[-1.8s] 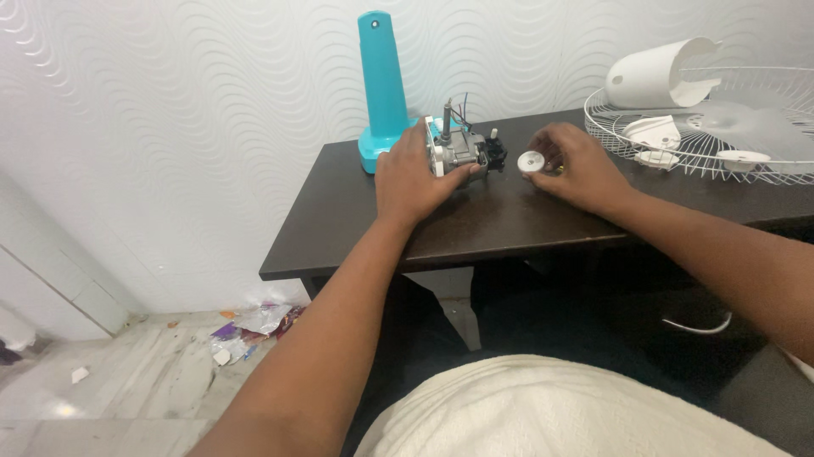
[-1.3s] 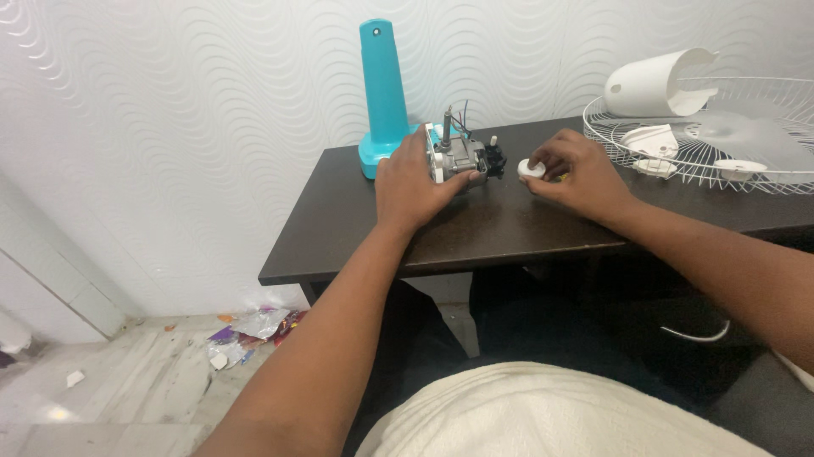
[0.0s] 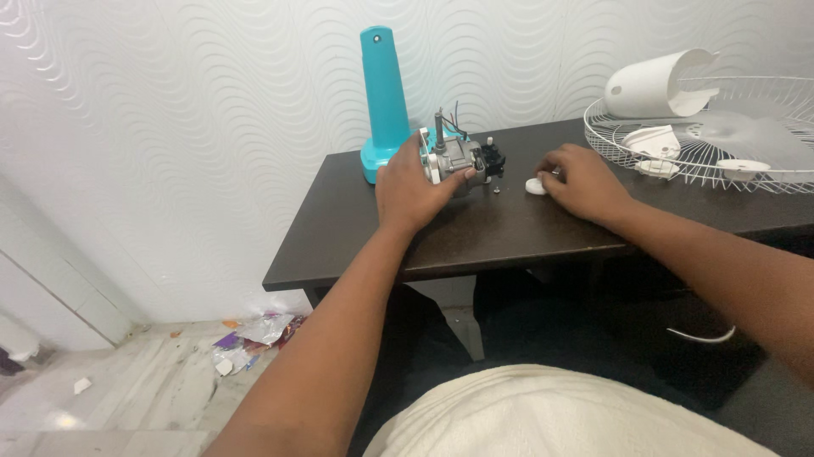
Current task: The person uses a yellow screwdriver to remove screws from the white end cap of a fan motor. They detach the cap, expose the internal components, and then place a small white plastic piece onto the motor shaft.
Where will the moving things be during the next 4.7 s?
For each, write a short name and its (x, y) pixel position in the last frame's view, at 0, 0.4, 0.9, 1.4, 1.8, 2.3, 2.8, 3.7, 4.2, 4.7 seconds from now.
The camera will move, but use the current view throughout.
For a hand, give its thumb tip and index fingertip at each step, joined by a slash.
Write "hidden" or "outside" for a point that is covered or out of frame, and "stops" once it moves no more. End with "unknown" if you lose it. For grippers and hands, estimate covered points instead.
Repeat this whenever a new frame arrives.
small white plastic disc: (535, 187) (538, 186) (540, 184) (538, 187) (513, 136) (497, 152) stops
small metal screw: (497, 190) (499, 191) hidden hidden hidden hidden hidden hidden hidden (498, 144)
right hand: (540, 176)/(539, 172) (502, 190)/(506, 181) (544, 165)/(547, 160) (533, 197)/(532, 181) (523, 129)/(516, 126) (502, 173)/(498, 143) (509, 174)/(491, 149) (559, 166)/(542, 161) (537, 150)/(538, 151) (501, 139)/(505, 131)

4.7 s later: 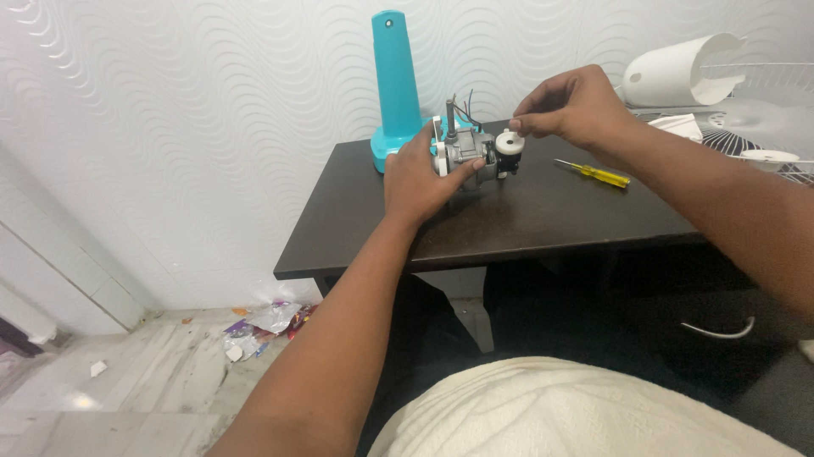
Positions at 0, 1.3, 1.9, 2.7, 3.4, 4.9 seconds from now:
yellow screwdriver: (596, 173) (596, 173) (596, 173) (596, 173) (596, 173) (528, 55)
right hand: (518, 127)/(521, 119) (521, 131)/(518, 122) (514, 142)/(519, 134) (514, 148)/(512, 144) (511, 140)/(514, 134) (541, 41)/(538, 31)

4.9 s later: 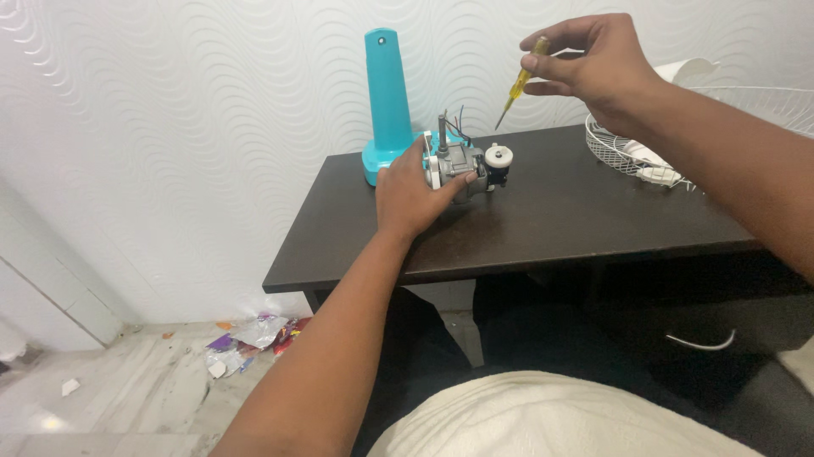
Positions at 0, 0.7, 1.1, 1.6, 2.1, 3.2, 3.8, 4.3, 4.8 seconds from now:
yellow screwdriver: (521, 81) (511, 102) (507, 105) (506, 106) (503, 108) (511, 112) (510, 116) (504, 118) (513, 104)
right hand: (530, 63)/(527, 53) (508, 85)/(509, 66) (505, 85)/(507, 68) (504, 87)/(508, 69) (497, 92)/(504, 66) (503, 72)/(523, 77) (503, 103)/(526, 101) (498, 120)/(519, 101) (506, 127)/(513, 100)

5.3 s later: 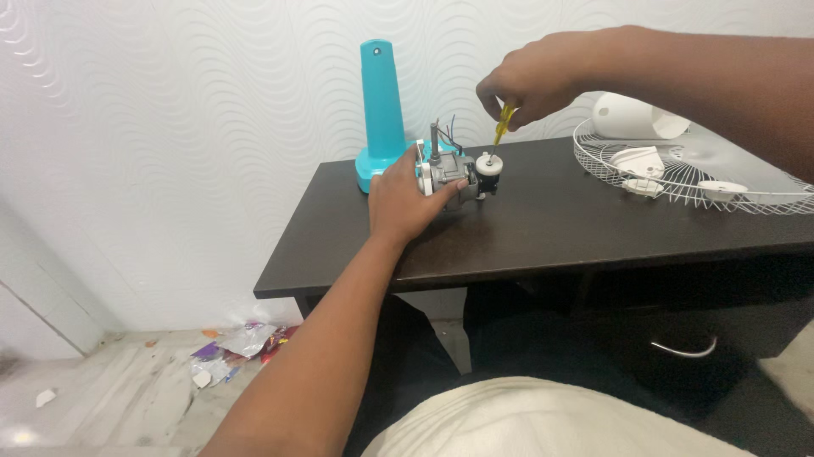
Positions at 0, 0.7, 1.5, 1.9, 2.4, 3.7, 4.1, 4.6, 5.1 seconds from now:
small white plastic disc: (490, 164) (487, 163) (489, 164) (488, 164) (484, 157) (478, 148) (477, 149) (477, 149) (494, 170)
yellow screwdriver: (504, 122) (498, 130) (495, 124) (493, 123) (496, 116) (476, 120) (477, 118) (482, 115) (510, 143)
left hand: (464, 186)/(421, 150) (464, 185)/(413, 145) (465, 185)/(414, 145) (464, 184)/(414, 144) (462, 175)/(414, 144) (457, 162)/(439, 150) (456, 163)/(420, 143) (455, 164)/(422, 144) (465, 202)/(430, 152)
right hand: (512, 133)/(504, 111) (498, 131)/(516, 113) (502, 135)/(507, 117) (497, 139)/(504, 122) (499, 133)/(502, 114) (475, 115)/(472, 114) (469, 117)/(488, 106) (478, 117)/(490, 106) (514, 155)/(525, 142)

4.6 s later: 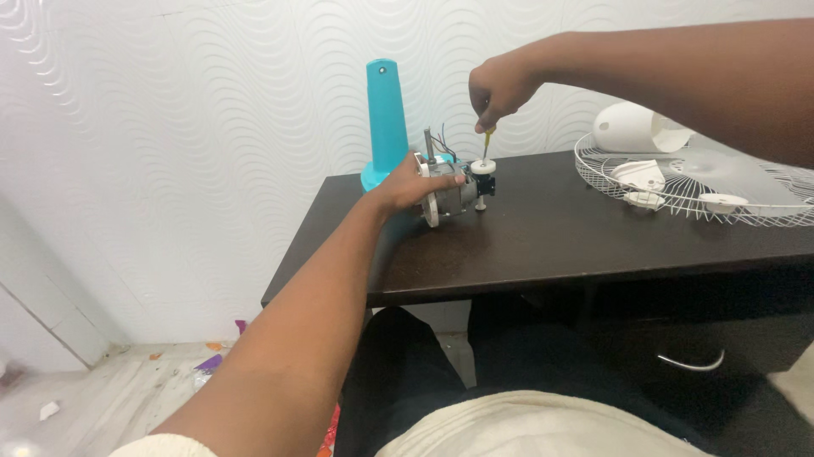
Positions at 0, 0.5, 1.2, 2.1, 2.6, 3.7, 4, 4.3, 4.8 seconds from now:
gray metal fan motor: (449, 188) (461, 193) (475, 200) stops
small white plastic disc: (483, 166) (500, 187) (509, 199) (507, 198) (509, 198) (506, 203) stops
yellow screwdriver: (488, 133) (517, 162) (535, 196) (536, 195) (551, 188) (527, 198) (526, 197) stops
small metal screw: hidden (501, 187) (510, 199) (508, 198) (510, 199) (507, 203) stops
left hand: (462, 181)/(429, 161) (471, 219)/(437, 169) (482, 228)/(450, 176) (480, 229)/(447, 174) (483, 229)/(450, 177) (465, 233)/(452, 163) (468, 232)/(451, 160) (469, 229)/(450, 165) (467, 232)/(453, 167)
right hand: (484, 135)/(496, 125) (520, 174)/(531, 160) (536, 209)/(536, 203) (532, 188)/(542, 212) (533, 202)/(539, 196) (533, 209)/(534, 204) (533, 206)/(533, 200) (527, 198)/(530, 194) (521, 197)/(534, 199)

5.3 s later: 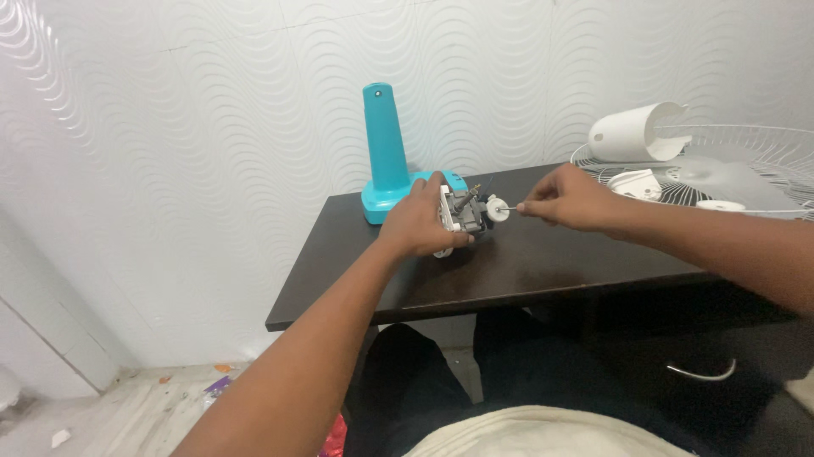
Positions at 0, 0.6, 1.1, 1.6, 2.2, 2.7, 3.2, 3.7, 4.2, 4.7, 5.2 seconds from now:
gray metal fan motor: (464, 212) (452, 206) (451, 207) (454, 210) (457, 215) (440, 192) (439, 194) (446, 195) (480, 203) (466, 194) (452, 221)
small white plastic disc: (497, 209) (484, 179) (479, 176) (470, 171) (465, 169) (424, 155) (414, 164) (419, 162) (473, 163) hidden hidden
yellow screwdriver: (518, 208) (538, 222) (550, 232) stops
small metal screw: (499, 209) (484, 179) (479, 176) hidden hidden hidden hidden hidden hidden hidden hidden
small metal screw: hidden hidden hidden hidden hidden (457, 266) (485, 276) (508, 246) (514, 245) (521, 243) (527, 241)
left hand: (467, 245)/(436, 176) (470, 229)/(430, 200) (469, 226)/(434, 195) (447, 210)/(431, 201) (432, 203)/(433, 203) (401, 192)/(446, 200) (402, 193)/(453, 195) (399, 186)/(447, 197) (461, 193)/(469, 200) (456, 264)/(440, 224) (412, 274)/(412, 183)
right hand: (521, 209)/(528, 215) (541, 231)/(547, 220) (517, 229)/(524, 198) (479, 220)/(490, 193) (484, 215)/(492, 190) (479, 216)/(485, 181) (486, 286)/(490, 275) (514, 245)/(509, 233) (473, 239)/(482, 163) (473, 170)/(457, 183) (438, 191)/(432, 200)

